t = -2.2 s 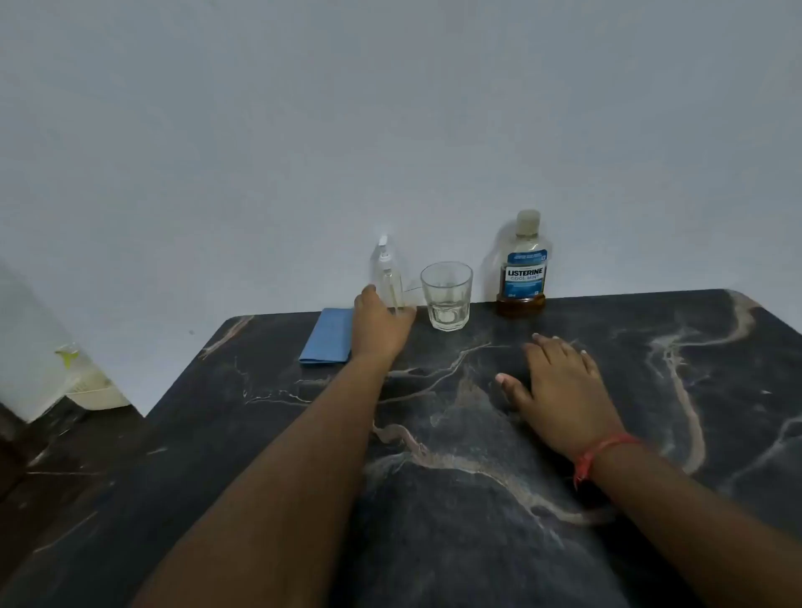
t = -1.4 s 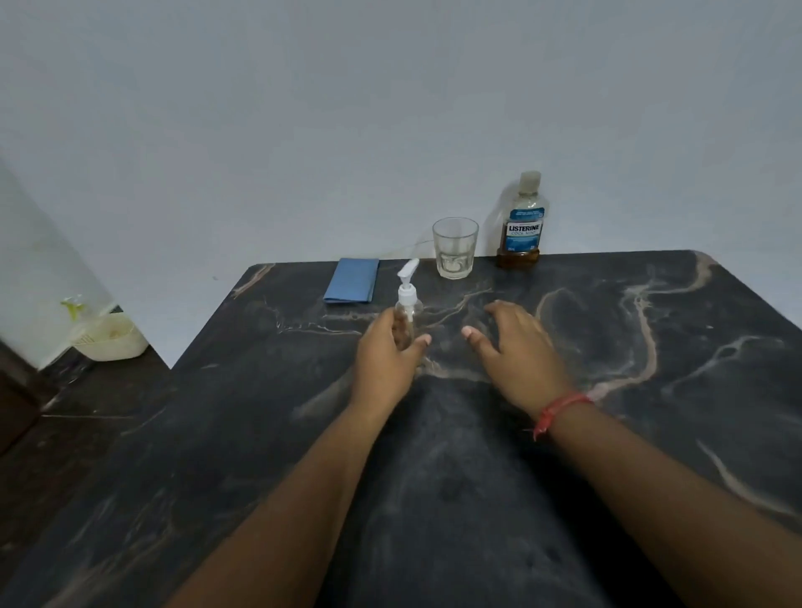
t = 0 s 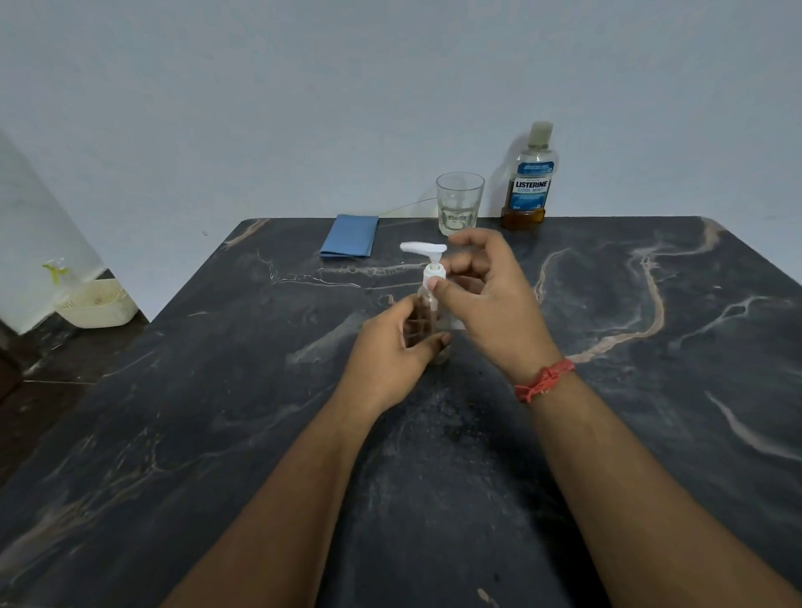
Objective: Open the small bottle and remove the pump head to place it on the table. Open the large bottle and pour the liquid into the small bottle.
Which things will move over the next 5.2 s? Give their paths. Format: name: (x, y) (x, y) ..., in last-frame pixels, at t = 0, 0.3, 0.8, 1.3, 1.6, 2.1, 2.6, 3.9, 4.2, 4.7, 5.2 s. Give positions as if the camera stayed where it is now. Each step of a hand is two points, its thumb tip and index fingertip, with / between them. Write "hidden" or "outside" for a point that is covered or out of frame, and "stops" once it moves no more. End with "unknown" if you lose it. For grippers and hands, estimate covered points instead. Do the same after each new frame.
small clear bottle: (434, 323) (435, 323) (436, 323) (435, 317) (394, 303) (319, 257) stops
white pump head with tube: (434, 267) (435, 268) (436, 267) (576, 191) (473, 273) (371, 271) (367, 272) (373, 277) stops
large Listerine bottle: (530, 186) (530, 186) (530, 186) (530, 186) (530, 186) (530, 186) (530, 186) (530, 186) (530, 185) (532, 191) (560, 269)
translucent white bottle cap: (540, 133) (540, 133) (540, 133) (540, 133) (540, 133) (540, 133) (540, 133) (540, 133) (540, 134) (542, 138) (578, 200)
left hand: (450, 333)/(441, 309) (449, 334)/(439, 301) (450, 335)/(439, 306) (447, 335)/(442, 306) (405, 318)/(396, 286) (326, 272)/(318, 252) (325, 274)/(314, 249) (499, 272)/(477, 248) (491, 268)/(470, 243) (492, 267)/(470, 241) (506, 296)/(480, 268)
right hand: (433, 282)/(449, 239) (429, 283)/(452, 231) (431, 282)/(449, 235) (569, 200)/(591, 194) (470, 269)/(483, 281) (365, 268)/(379, 273) (360, 264)/(374, 274) (529, 246)/(563, 234) (507, 210)/(552, 203) (504, 210)/(546, 202) (518, 292)/(576, 274)

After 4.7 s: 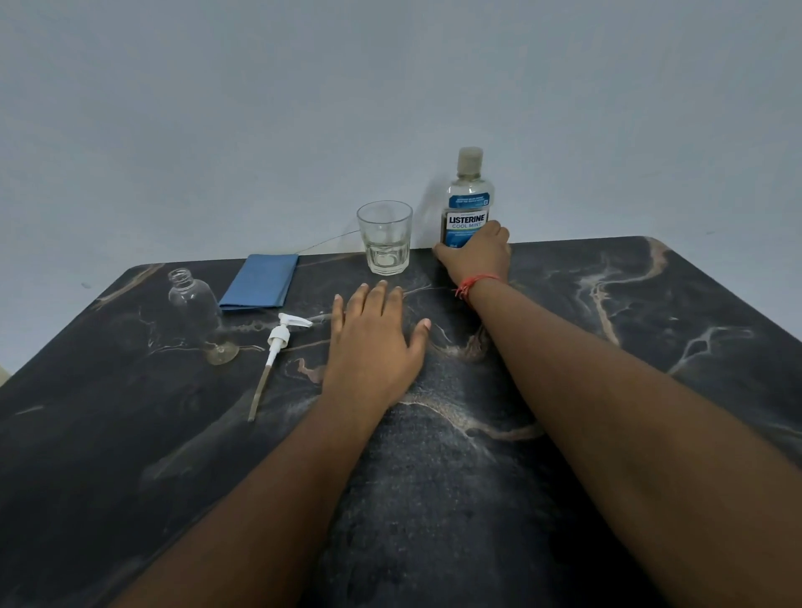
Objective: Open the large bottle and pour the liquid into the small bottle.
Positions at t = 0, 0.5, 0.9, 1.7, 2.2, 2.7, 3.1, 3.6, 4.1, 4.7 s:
large Listerine bottle: (466, 219) (499, 320) (505, 390) (501, 398) (502, 401) (506, 405) (506, 404) (506, 401) (517, 395) (542, 383)
translucent white bottle cap: (470, 160) (508, 238) (515, 300) (528, 309) (533, 322) (535, 313) (536, 307) (639, 271) (629, 417) (626, 414)
left hand: (422, 315)/(397, 283) (435, 359)/(405, 320) (506, 406)/(491, 363) (499, 405)/(483, 360) (498, 407)/(480, 358) (500, 408)/(487, 362) (501, 408)/(488, 362) (499, 411)/(480, 358) (507, 402)/(487, 352) (532, 397)/(503, 342)
right hand: (437, 242)/(483, 229) (452, 350)/(519, 320) (479, 416)/(527, 390) (475, 300)/(526, 295) (533, 311)/(468, 290) (506, 299)/(498, 248) (513, 302)/(515, 267) (643, 255)/(630, 225) (624, 417)/(612, 390) (616, 420)/(616, 382)

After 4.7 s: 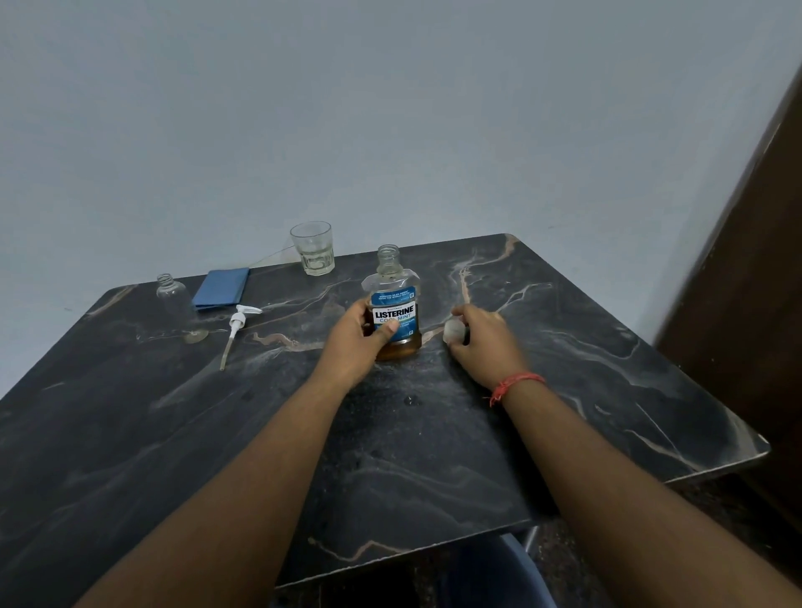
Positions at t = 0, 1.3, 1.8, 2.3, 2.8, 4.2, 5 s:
small clear bottle: (179, 308) (179, 308) (170, 323) (239, 368) (293, 345) stops
large Listerine bottle: (393, 311) (390, 311) (390, 311) (390, 311) (390, 311) (356, 313) (358, 301)
left hand: (393, 324)/(380, 297) (200, 322)/(163, 318) (193, 341)/(175, 336) (264, 390)/(245, 382) (313, 361)/(294, 338) (305, 362)/(297, 334) (306, 362)/(300, 339)
right hand: (452, 337)/(453, 316) (314, 381)/(308, 360) (320, 381)/(313, 363) (386, 333)/(382, 320) (400, 323)/(418, 288) (380, 322)/(349, 266) (386, 306)/(344, 260)

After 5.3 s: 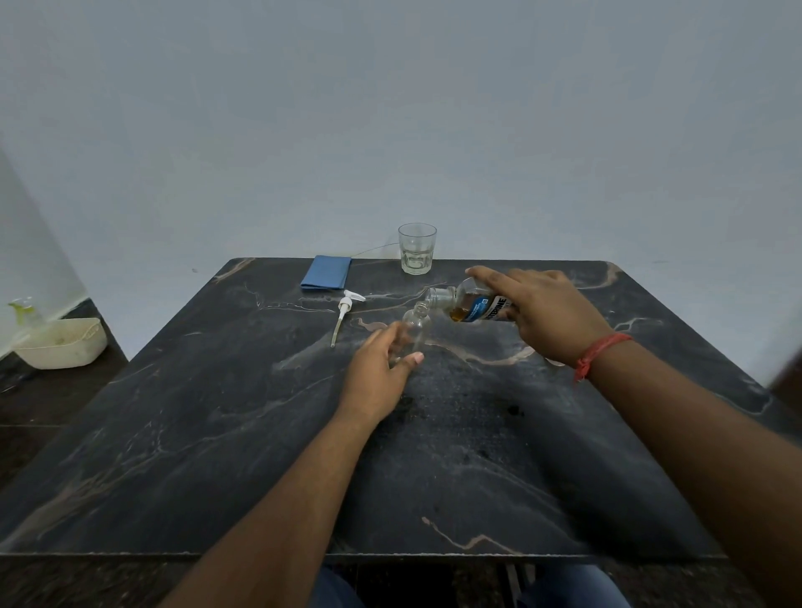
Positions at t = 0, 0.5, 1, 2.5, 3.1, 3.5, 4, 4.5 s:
large Listerine bottle: (484, 302) (485, 299) (484, 297) (484, 294) (485, 293) (484, 293) (481, 298) (484, 318)
right hand: (504, 311)/(476, 261) (511, 304)/(475, 259) (514, 297)/(473, 256) (518, 288)/(471, 250) (514, 288)/(469, 248) (516, 287)/(468, 249) (513, 297)/(470, 256) (489, 327)/(496, 288)

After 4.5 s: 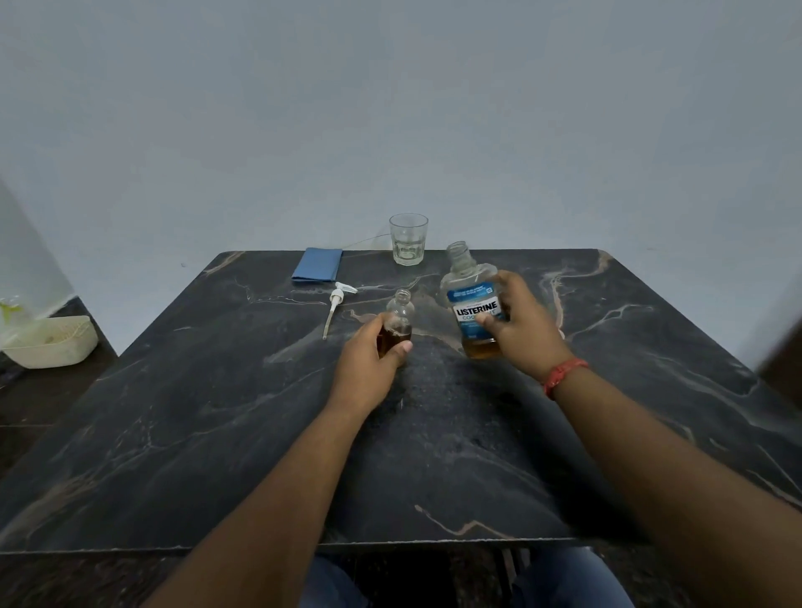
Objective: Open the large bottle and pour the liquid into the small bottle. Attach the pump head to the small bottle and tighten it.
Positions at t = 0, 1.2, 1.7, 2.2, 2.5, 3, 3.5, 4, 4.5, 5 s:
small clear bottle: (397, 325) (392, 327) (338, 340) (265, 338) (270, 337) (268, 339) (294, 339) (350, 337) stops
white pump head with tube: (337, 296) (337, 296) (337, 296) (337, 296) (329, 296) (312, 282) (360, 221) (392, 221) (361, 235) (345, 294)
left hand: (408, 343)/(402, 320) (405, 342)/(394, 317) (349, 361)/(345, 337) (278, 357)/(270, 329) (273, 352)/(258, 323) (275, 356)/(263, 323) (302, 353)/(294, 327) (358, 353)/(355, 329) (357, 352)/(355, 324) (359, 352)/(355, 331)
right hand: (481, 316)/(487, 276) (525, 338)/(531, 296) (434, 361)/(414, 337) (344, 313)/(346, 302) (318, 293)/(333, 279) (319, 287)/(317, 274) (349, 227)/(353, 211) (380, 229)/(390, 210) (351, 242)/(358, 222) (338, 305)/(344, 291)

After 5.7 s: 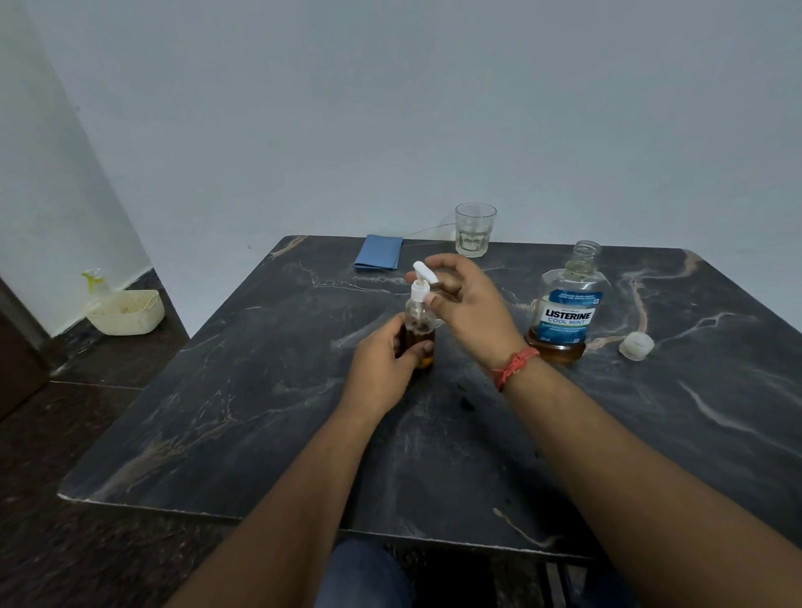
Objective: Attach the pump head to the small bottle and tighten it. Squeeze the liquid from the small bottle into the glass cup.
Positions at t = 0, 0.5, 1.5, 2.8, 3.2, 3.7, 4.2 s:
small clear bottle: (420, 331) (420, 331) (415, 329) (367, 321) stops
white pump head with tube: (420, 286) (420, 286) (415, 286) (364, 277) stops
clear glass cup: (474, 229) (474, 229) (474, 229) (474, 229) (467, 227) (468, 228) (453, 280)
left hand: (428, 344)/(429, 317) (429, 344)/(429, 315) (424, 343)/(423, 321) (333, 308)/(311, 286) (337, 296)/(312, 272) (340, 297)/(314, 272) (338, 303)/(315, 281)
right hand: (425, 297)/(426, 266) (424, 300)/(434, 267) (408, 292)/(408, 283) (440, 282)/(475, 269) (450, 245)/(492, 243) (450, 236)/(485, 231) (432, 300)/(467, 276)

